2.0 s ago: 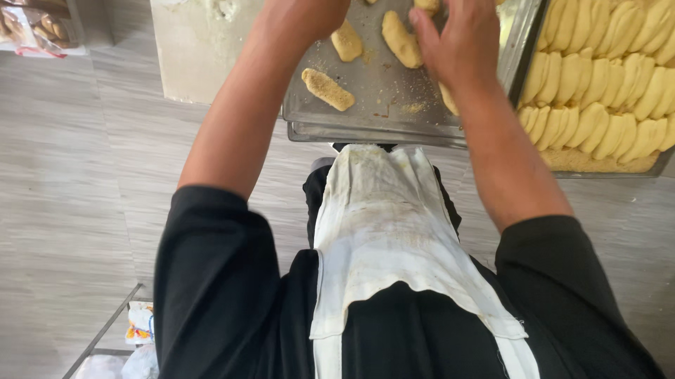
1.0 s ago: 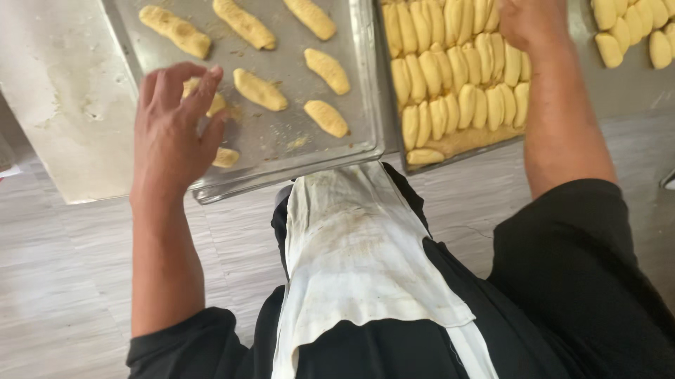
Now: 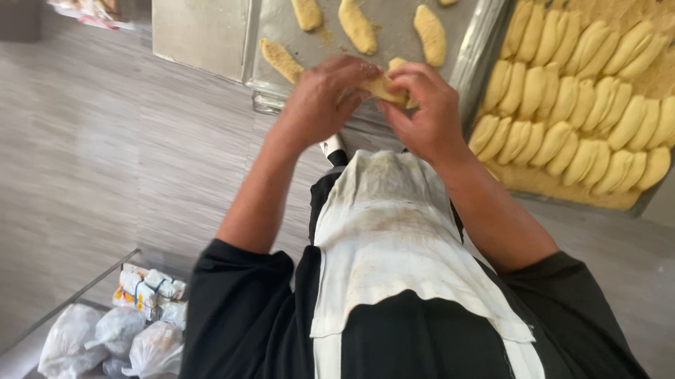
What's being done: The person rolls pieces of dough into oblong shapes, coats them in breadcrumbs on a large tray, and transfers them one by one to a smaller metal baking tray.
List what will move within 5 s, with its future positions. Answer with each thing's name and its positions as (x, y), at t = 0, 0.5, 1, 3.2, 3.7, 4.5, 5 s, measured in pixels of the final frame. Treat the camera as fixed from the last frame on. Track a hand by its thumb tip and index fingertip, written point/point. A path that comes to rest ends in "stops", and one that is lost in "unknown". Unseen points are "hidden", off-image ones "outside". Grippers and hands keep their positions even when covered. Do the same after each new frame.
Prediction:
metal baking tray: (369, 42) (369, 42) outside hidden hidden hidden hidden
oblong dough piece: (382, 88) (365, 61) (358, 55) hidden hidden hidden hidden
left hand: (369, 91)/(381, 70) (347, 57)/(365, 48) (260, 42)/(246, 25) outside outside outside outside
right hand: (383, 100)/(394, 84) (362, 79)/(367, 52) (471, 76)/(485, 53) unknown

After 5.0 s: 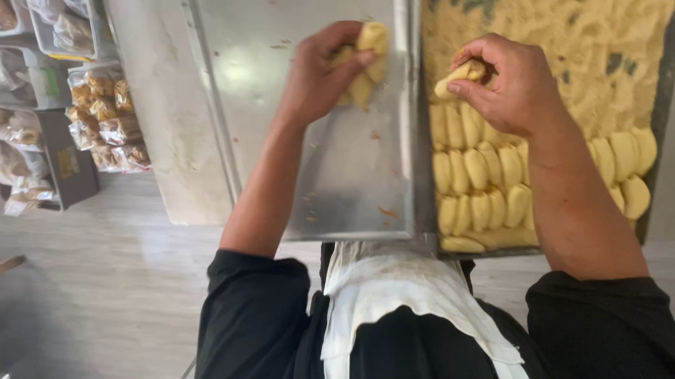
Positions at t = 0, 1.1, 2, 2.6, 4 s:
bunch of dough pieces: (361, 65) (307, 37) hidden hidden hidden
oblong dough piece: (460, 78) (379, 8) hidden hidden hidden
bunch of dough pieces: hidden hidden hidden (629, 137) (569, 148)
left hand: (373, 56)/(372, 35) (321, 16)/(302, 6) (327, 89)/(344, 78) (389, 101)/(392, 71) unknown
right hand: (452, 84)/(464, 60) (377, 32)/(373, 6) (340, 35)/(343, 17) (646, 103)/(658, 73) (569, 164)/(579, 143)

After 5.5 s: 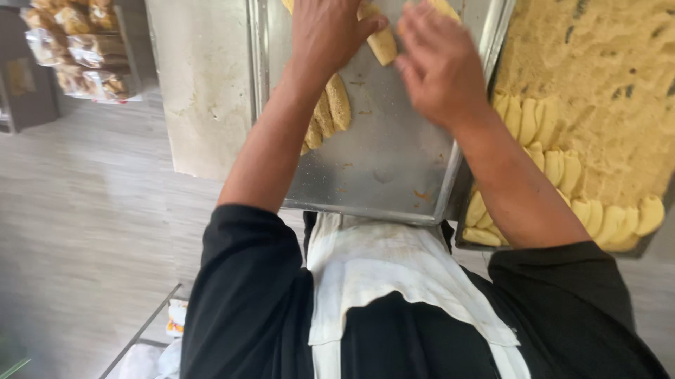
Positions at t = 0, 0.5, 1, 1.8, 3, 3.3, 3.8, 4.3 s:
bunch of dough pieces: (327, 111) (348, 126) (388, 104) (373, 92) hidden hidden hidden hidden
bunch of dough pieces: (557, 171) (557, 171) (557, 171) (557, 171) (640, 220) (663, 236) outside outside
right hand: (406, 62)/(408, 26) (365, 127)/(371, 88) (450, 110)/(464, 76) (384, 113)/(385, 74) (523, 178)/(538, 142) (535, 176)/(545, 157) (598, 177)/(619, 176) (583, 174)/(581, 159)

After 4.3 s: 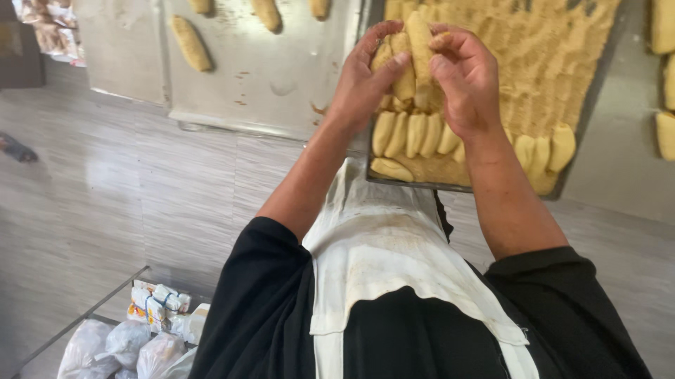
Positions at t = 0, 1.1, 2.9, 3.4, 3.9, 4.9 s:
bunch of dough pieces: (409, 61) (151, 32) hidden hidden hidden hidden
left hand: (404, 56)/(401, 24) (235, 53)/(236, 33) unknown
right hand: (437, 60)/(438, 46) (294, 52)/(298, 12) (336, 27)/(340, 4) (335, 53)/(345, 20) (542, 25)/(563, 13) (389, 108)/(395, 80)

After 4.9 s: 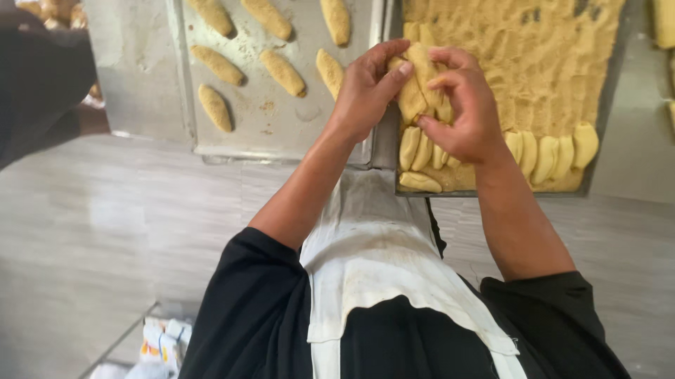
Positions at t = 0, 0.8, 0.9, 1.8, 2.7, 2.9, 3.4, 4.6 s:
metal baking tray: (283, 68) (283, 68) (283, 68) outside outside outside outside hidden
bunch of dough pieces: (419, 82) (307, 82) (309, 76) hidden hidden hidden hidden hidden
bunch of dough pieces: hidden hidden hidden (485, 53) (485, 53) (485, 53) (485, 53) (473, 17)
left hand: (412, 65)/(411, 39) (305, 87)/(306, 73) (309, 83)/(310, 69) (269, 51)/(260, 51) outside outside outside (475, 33)/outside
right hand: (429, 110)/(437, 82) (342, 105)/(351, 69) (344, 108)/(355, 73) (459, 65)/(462, 40) outside outside (459, 73)/(478, 40) (470, 36)/(495, 2)

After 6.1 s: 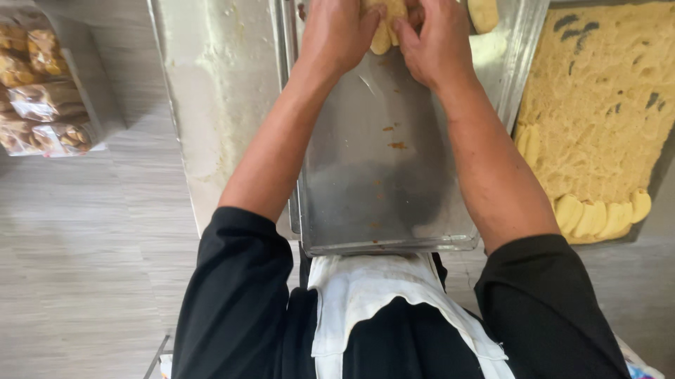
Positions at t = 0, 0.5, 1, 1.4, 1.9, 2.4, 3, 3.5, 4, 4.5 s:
oblong dough piece: (521, 142) (521, 142) (521, 142) (521, 142) (518, 129) (366, 103) (371, 88) (361, 91) hidden hidden
oblong dough piece: (533, 145) (533, 145) (533, 145) (535, 138) (591, 152) (448, 113) (420, 76) (420, 74) (420, 74) hidden
bunch of dough pieces: (622, 215) (622, 215) (622, 215) (622, 215) (622, 215) (622, 215) (622, 215) (621, 195) (585, 205) (599, 193)
left hand: (377, 8)/outside (352, 32)/outside (375, 46)/(381, 6) (505, 132)/(507, 109) (506, 139)/(508, 114) (352, 107)/(356, 95) (342, 92)/(365, 70) (558, 185)/(569, 160) (552, 209)/(560, 178) (570, 199)/(573, 180)
right hand: (399, 26)/(402, 9) (400, 51)/(408, 12) (557, 67)/(561, 59) (511, 141)/(521, 118) (557, 138)/(569, 120) (435, 109)/(446, 102) (415, 116)/(423, 79) (619, 192)/(631, 164) (580, 207)/(580, 190) (581, 197)/(591, 179)

